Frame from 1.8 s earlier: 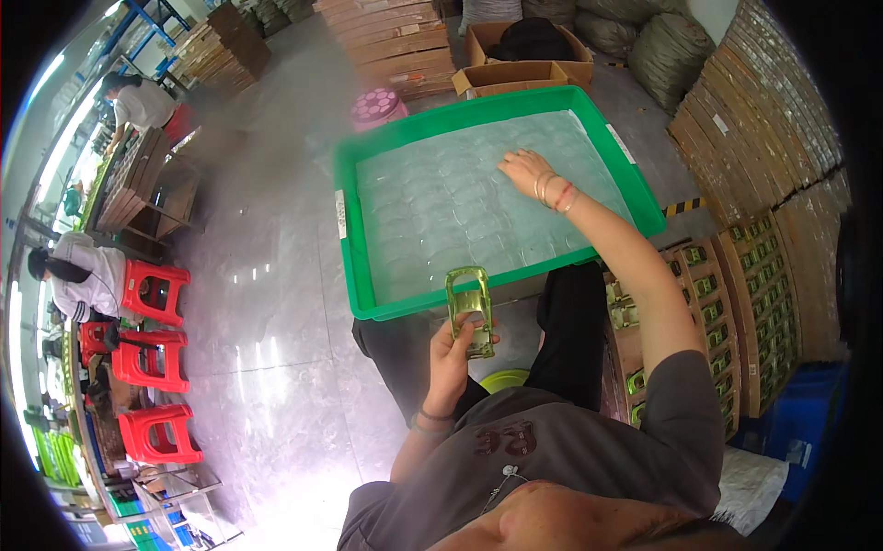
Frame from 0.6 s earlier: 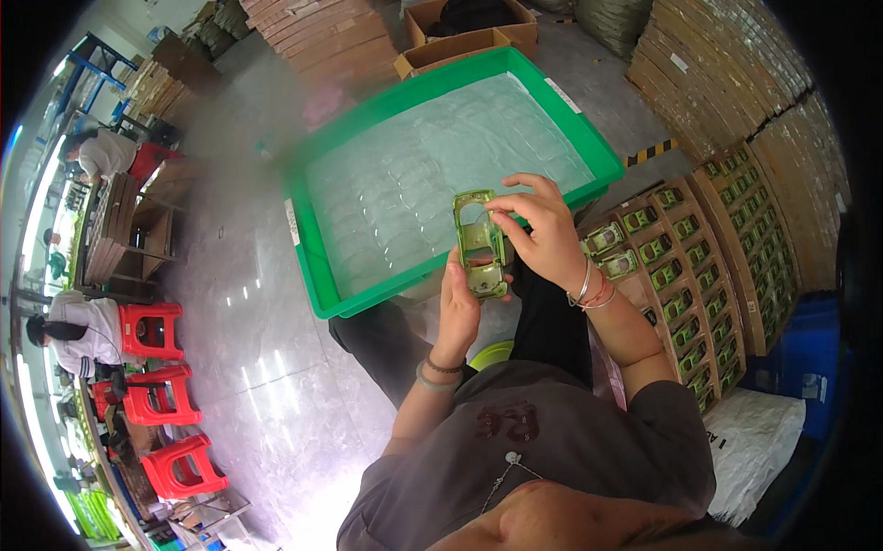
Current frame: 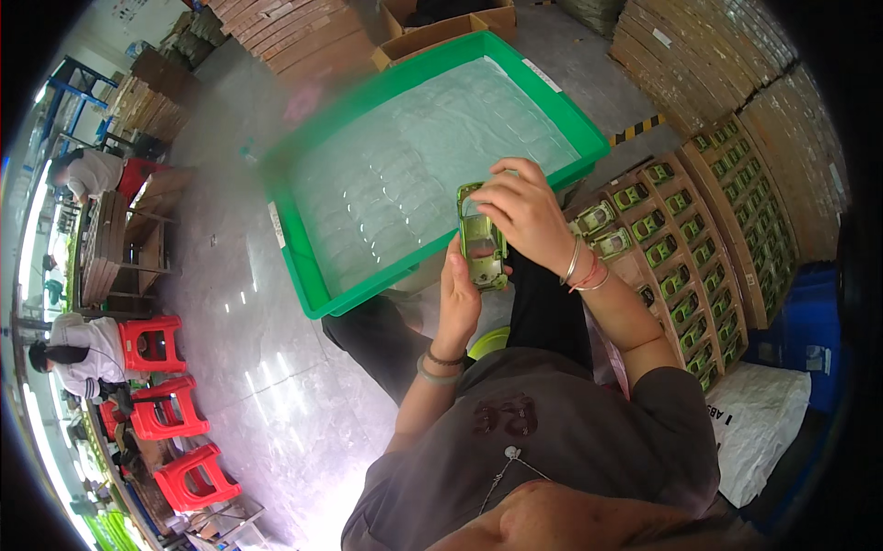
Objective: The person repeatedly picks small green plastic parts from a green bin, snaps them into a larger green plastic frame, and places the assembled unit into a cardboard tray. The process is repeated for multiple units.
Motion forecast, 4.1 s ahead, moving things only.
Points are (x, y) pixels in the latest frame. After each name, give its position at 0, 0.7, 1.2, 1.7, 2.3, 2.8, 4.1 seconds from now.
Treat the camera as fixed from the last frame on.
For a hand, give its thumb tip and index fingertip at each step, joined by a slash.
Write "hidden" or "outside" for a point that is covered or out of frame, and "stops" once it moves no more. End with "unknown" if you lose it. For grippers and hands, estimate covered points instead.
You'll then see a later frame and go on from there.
green toy car shell: (481, 237) (510, 246) (576, 262) (619, 279) stops
green toy car shell: (640, 298) (640, 298) (640, 298) (631, 309) (540, 313) (431, 298) (449, 257)
clear plastic window insert: (479, 226) (512, 246) (580, 262) (624, 277) stops
clear plastic window insert: hidden hidden hidden hidden hidden (455, 104) (453, 242)
left hand: (453, 251)/(475, 225) (500, 241)/(506, 237) (574, 267)/(565, 247) (530, 277)/(533, 270) (522, 308)/(524, 259) (434, 295)/(444, 286) (421, 257)/(455, 246)
right hand: (487, 205)/(479, 193) (516, 242)/(530, 201) (580, 254)/(585, 256) (623, 315)/(631, 311) (540, 298)/(519, 286) (463, 114)/(456, 108) (472, 216)/(471, 209)

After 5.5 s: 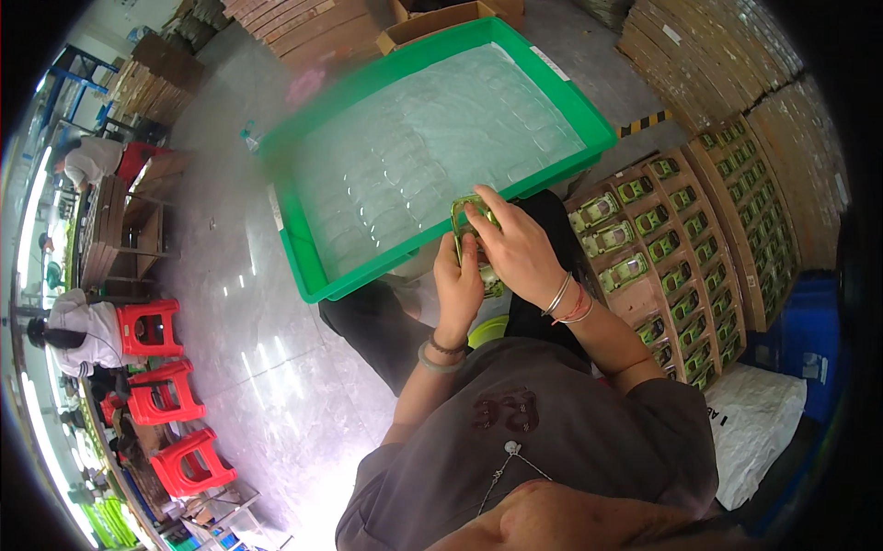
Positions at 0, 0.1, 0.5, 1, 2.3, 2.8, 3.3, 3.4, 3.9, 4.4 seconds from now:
green toy car shell: (477, 245) (483, 242) (528, 248) (559, 251) hidden hidden (632, 304) stops
green toy car shell: (648, 332) (648, 332) (648, 332) (648, 332) (578, 308) (459, 279) (428, 251) (432, 239) (442, 233) (456, 236)
clear plastic window insert: (476, 238) (483, 237) (536, 247) (570, 250) hidden hidden hidden hidden hidden hidden
clear plastic window insert: hidden hidden hidden hidden hidden (450, 68) (477, 99) (484, 125) (440, 213) (448, 227)
left hand: (468, 236)/(475, 237) (475, 231)/(480, 233) (524, 237)/(522, 243) (560, 247)/(560, 247) (557, 308)/(553, 239) (442, 277)/(454, 263) (407, 253)/(420, 233) (410, 242)/(423, 224) (411, 241)/(424, 218) (422, 244)/(439, 222)
right hand: (486, 240)/(475, 214) (491, 238)/(484, 213) (527, 238)/(534, 245) (566, 247)/(570, 254) (586, 294)/(566, 281) (453, 71)/(448, 68) (477, 92)/(472, 96) (485, 115)/(480, 115) (466, 196)/(445, 183) (458, 215)/(447, 212)

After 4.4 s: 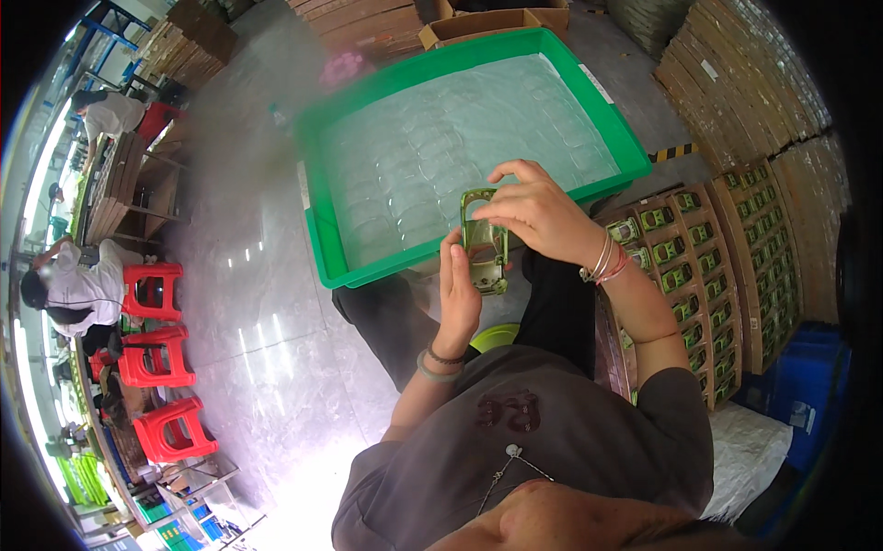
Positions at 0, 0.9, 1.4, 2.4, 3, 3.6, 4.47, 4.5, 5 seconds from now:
green toy car shell: (484, 241) (510, 268) (559, 271) (648, 362) stops
green toy car shell: (665, 384) (665, 384) (665, 384) (671, 376) (494, 281) (454, 256) (482, 236) (482, 236) (494, 248)
clear plastic window insert: (481, 231) (508, 261) (558, 271) (649, 362) stops
clear plastic window insert: hidden hidden hidden hidden hidden (500, 126) (481, 219) (480, 220) (491, 236)
left hand: (453, 245)/(470, 225) (502, 255)/(505, 248) (560, 273)/(556, 269) (563, 308)/(565, 289) (486, 284)/(496, 277) (450, 260)/(457, 243) (446, 234)/(475, 219) (447, 235)/(476, 221) (452, 239)/(489, 225)
right hand: (495, 222)/(484, 216) (514, 261)/(509, 234) (564, 272)/(571, 276) (670, 374)/(670, 366) (469, 107)/(465, 100) (501, 111)/(496, 112) (500, 215)/(488, 204) (501, 214)/(490, 204) (490, 214)/(487, 207)

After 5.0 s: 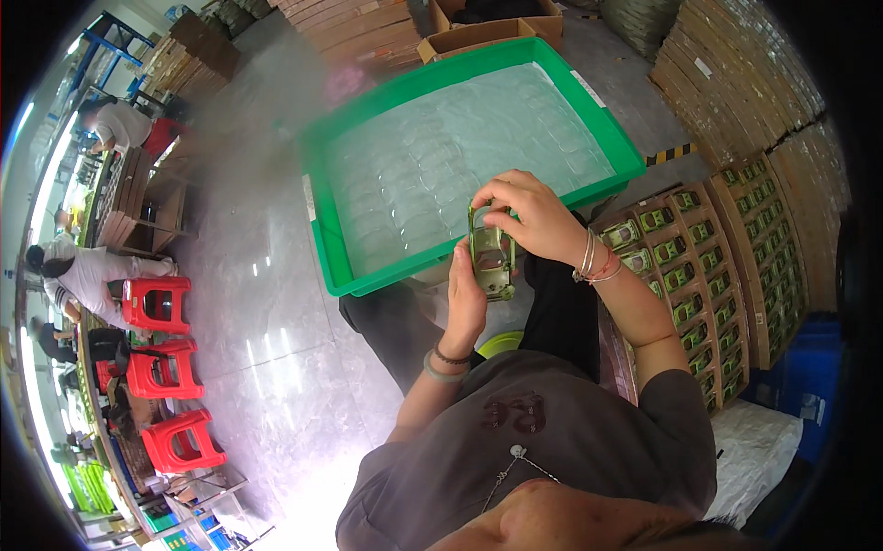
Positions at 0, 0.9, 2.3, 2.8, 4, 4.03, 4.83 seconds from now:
green toy car shell: (493, 252) (513, 251) (672, 387) stops
green toy car shell: (660, 414) (660, 414) (660, 414) (659, 422) (421, 258) (420, 259) (464, 230)
clear plastic window insert: (490, 241) (500, 251) (655, 391) hidden hidden hidden hidden
clear plastic window insert: hidden hidden hidden hidden (467, 95) (468, 96) (474, 215)
left hand: (452, 245)/(488, 231) (493, 244)/(494, 248) (562, 299)/(562, 296) (564, 306)/(565, 302) (428, 270)/(441, 261) (428, 270)/(440, 261) (437, 250)/(457, 226)
right hand: (488, 219)/(485, 213) (504, 245)/(494, 220) (643, 375)/(646, 382) (654, 421)/(666, 412) (464, 105)/(463, 102) (465, 105)/(465, 102) (497, 200)/(491, 189)

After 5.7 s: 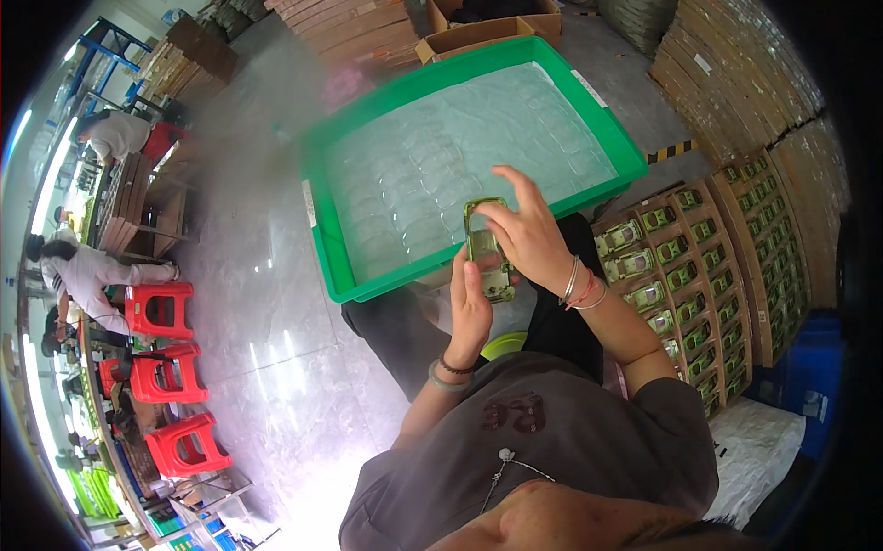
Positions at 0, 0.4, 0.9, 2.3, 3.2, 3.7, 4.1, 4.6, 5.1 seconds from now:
green toy car shell: (490, 249) (501, 256) (636, 314) hidden hidden hidden hidden (676, 407) (676, 407)
green toy car shell: (678, 434) (678, 434) (678, 434) (557, 314) (472, 255) (491, 252) (498, 255) (506, 266) (544, 256)
clear plastic window insert: (487, 240) (500, 253) (644, 314) hidden hidden hidden hidden hidden (668, 410)
clear plastic window insert: hidden hidden hidden hidden (514, 212) (492, 242) (494, 244) (501, 258) (536, 256)
left hand: (468, 259)/(480, 237) (485, 252)/(487, 249) (593, 314)/(594, 286) (528, 329)/(535, 276) (456, 254)/(479, 248) (458, 254)/(487, 242) (466, 255)/(490, 242) (491, 260)/(503, 254) (540, 254)/(540, 251)
right hand: (494, 222)/(485, 206) (501, 249)/(504, 226) (626, 306)/(627, 302) (559, 289)/(538, 280) (530, 186)/(525, 185) (513, 227)/(513, 217) (507, 233)/(498, 223) (511, 250)/(499, 229) (547, 253)/(554, 247)

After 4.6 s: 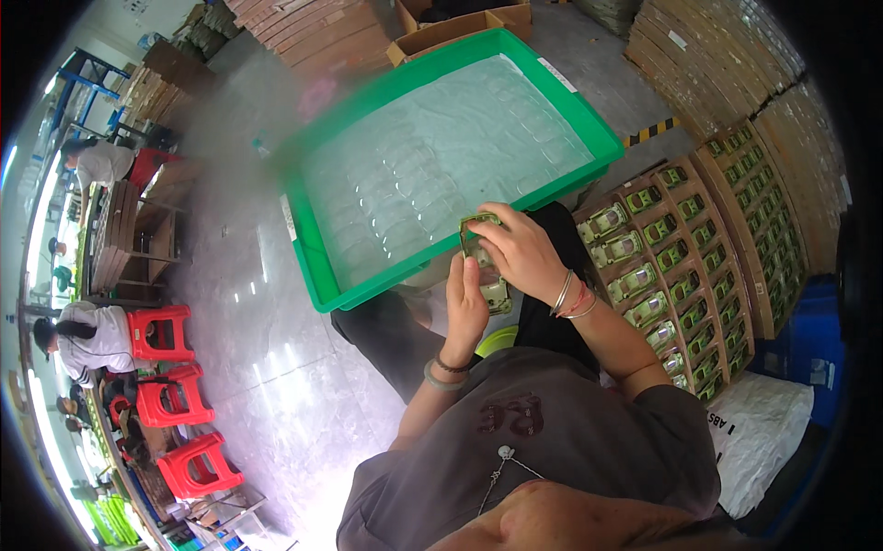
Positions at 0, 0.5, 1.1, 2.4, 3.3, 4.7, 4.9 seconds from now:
green toy car shell: (486, 263) (564, 243) (677, 305) (688, 406) stops
green toy car shell: (713, 387) (713, 387) (713, 387) (718, 395) (465, 229) (521, 238) (523, 239)
clear plastic window insert: (483, 255) (519, 250) (596, 291) (667, 421) hidden hidden hidden
clear plastic window insert: hidden hidden hidden hidden (522, 181) (518, 228) (517, 232)
left hand: (469, 258)/(481, 251) (518, 247)/(518, 244) (618, 291)/(612, 292) (563, 293)/(566, 290) (470, 250)/(471, 238) (476, 237)/(519, 239) (475, 238)/(516, 236)
right hand: (488, 246)/(473, 226) (526, 246)/(532, 239) (621, 291)/(619, 301) (711, 381)/(714, 401) (534, 186)/(524, 175) (541, 208)/(539, 201) (532, 214)/(529, 205)

